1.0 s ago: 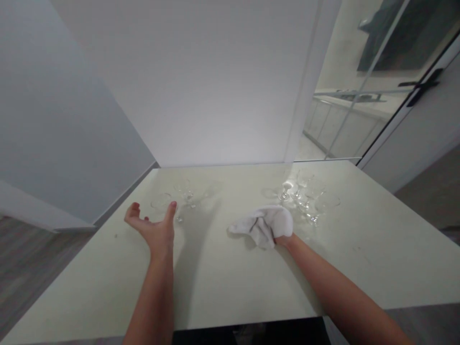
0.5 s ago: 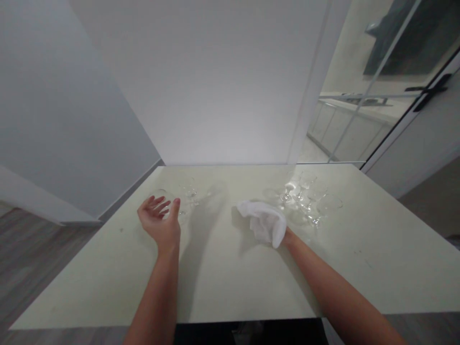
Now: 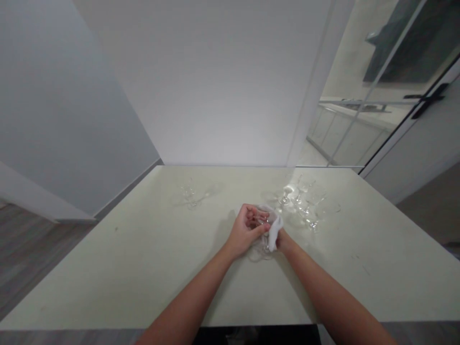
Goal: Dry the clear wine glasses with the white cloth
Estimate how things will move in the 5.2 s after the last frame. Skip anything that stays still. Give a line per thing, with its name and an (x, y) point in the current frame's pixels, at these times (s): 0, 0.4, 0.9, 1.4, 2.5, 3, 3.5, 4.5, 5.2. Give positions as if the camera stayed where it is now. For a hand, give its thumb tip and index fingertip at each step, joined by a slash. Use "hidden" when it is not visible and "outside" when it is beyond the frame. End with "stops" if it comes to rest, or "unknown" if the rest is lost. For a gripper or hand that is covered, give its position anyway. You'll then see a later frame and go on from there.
white cloth: (274, 228) (263, 223) (270, 220) (272, 215) hidden (272, 213) (268, 214) (264, 217) (268, 213)
clear wine glass: (259, 228) (254, 220) (260, 223) (265, 220) (264, 216) (263, 222) (263, 218) (260, 221) (262, 224)
left hand: (269, 227)/(262, 212) (256, 223)/(254, 206) (267, 238)/(263, 211) (265, 235)/(265, 217) (258, 225)/(260, 223) (263, 225)/(267, 235) (262, 230)/(262, 229) (258, 219)/(261, 230) (261, 222)/(259, 236)
right hand: (257, 224)/(251, 214) (258, 226)/(258, 215) (265, 220)/(266, 210) (286, 202)/(271, 202) unknown

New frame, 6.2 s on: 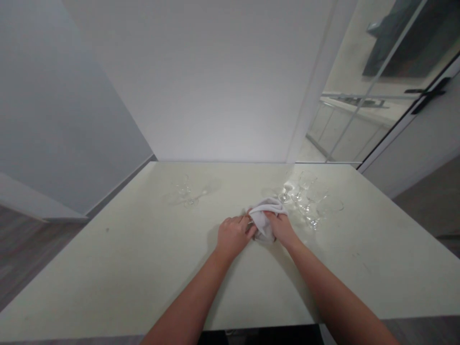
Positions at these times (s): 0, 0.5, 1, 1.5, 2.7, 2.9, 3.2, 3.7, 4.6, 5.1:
white cloth: (265, 217) (267, 212) (268, 212) (267, 215) (270, 217) (268, 214) (270, 219) (273, 217) (282, 209) (264, 226)
right hand: (264, 210)/(261, 209) (263, 213)/(263, 208) (267, 216)/(264, 210) (265, 218)/(263, 212) (268, 220)/(264, 214) (268, 215)/(264, 208) (268, 213)/(264, 210) (273, 214)/(267, 208) (287, 196)/(280, 196) (257, 222)/(253, 219)

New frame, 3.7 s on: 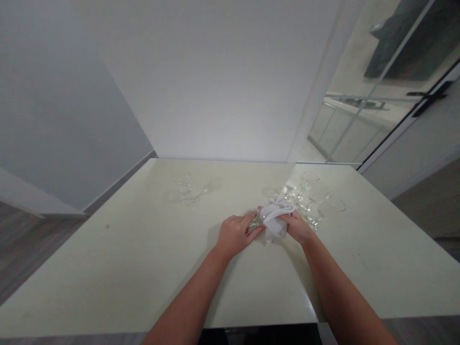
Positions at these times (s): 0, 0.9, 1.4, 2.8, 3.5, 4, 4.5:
white cloth: (275, 217) (284, 209) (266, 226) (259, 225) (260, 223) (261, 221) (261, 226)
clear wine glass: (262, 219) (264, 216) (256, 212) (248, 211) (241, 212) stops
left hand: (262, 228)/(255, 215) (264, 225)/(256, 215) (258, 215)/(258, 208) (259, 217)/(249, 204) (227, 199)/(238, 202) (224, 198)/(239, 203) (225, 198)/(239, 199)
right hand: (275, 214)/(269, 208) (289, 196)/(282, 196) (259, 221)/(254, 219) (249, 226)/(243, 225) (253, 233)/(251, 220) (257, 220)/(255, 215) (257, 220)/(254, 217)

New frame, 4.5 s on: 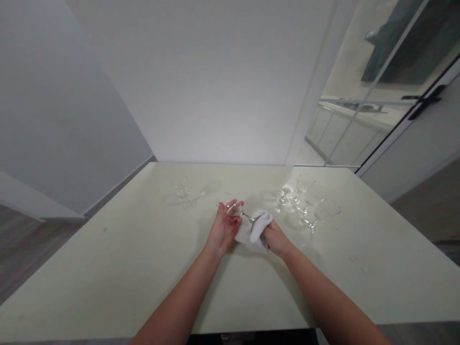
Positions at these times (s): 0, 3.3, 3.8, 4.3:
clear wine glass: (237, 212) (298, 205) hidden hidden
left hand: (222, 202)/(235, 202) (282, 196)/(280, 187) (185, 196)/(151, 191) (195, 194)/(179, 188)

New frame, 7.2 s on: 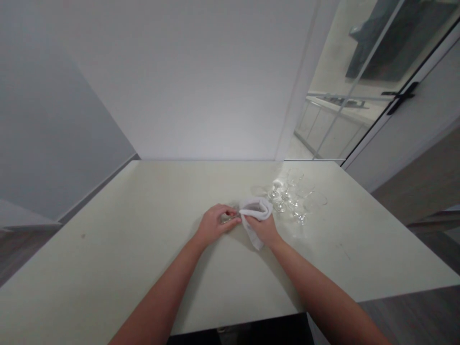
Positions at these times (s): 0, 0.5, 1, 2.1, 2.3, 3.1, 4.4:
white cloth: (254, 217) (251, 219) (251, 214) (252, 218) (252, 218) (238, 227) (241, 242)
clear wine glass: (246, 213) (244, 219) (240, 220) (242, 215) (242, 214) (230, 212) (232, 211)
left hand: (241, 223)/(237, 219) (237, 232)/(232, 232) (241, 234)/(235, 232) (232, 226)/(230, 222) (234, 224)/(231, 221) (235, 216)/(230, 206) (235, 218)/(238, 204)
right hand: (244, 218)/(246, 209) (239, 236)/(243, 214) (243, 226)/(242, 214) (238, 229)/(245, 222) (240, 228)/(247, 217) (234, 228)/(232, 225) (234, 232)/(233, 228)

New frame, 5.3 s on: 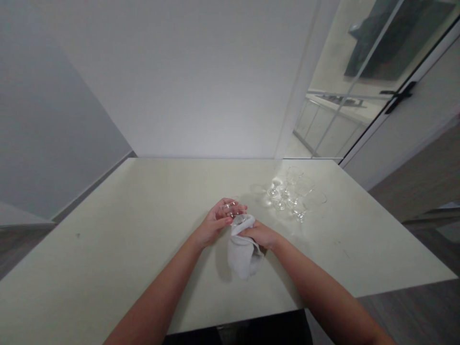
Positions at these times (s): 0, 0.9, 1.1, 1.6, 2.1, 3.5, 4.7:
white cloth: (243, 245) (240, 242) (245, 249) (244, 217) (243, 224) (243, 212) (249, 211)
clear wine glass: (231, 211) (232, 209) (232, 211) (229, 205) (220, 201) (225, 212) (226, 213)
left hand: (233, 221)/(236, 204) (236, 218)/(236, 201) (233, 222)/(239, 203) (234, 214)/(228, 196) (230, 209)/(220, 191) (238, 219)/(240, 203) (241, 219)/(241, 203)
right hand: (235, 235)/(235, 232) (233, 231)/(231, 229) (236, 237)/(236, 234) (235, 221)/(234, 219) (240, 214)/(238, 210) (239, 225)/(235, 218) (243, 222)/(240, 213)

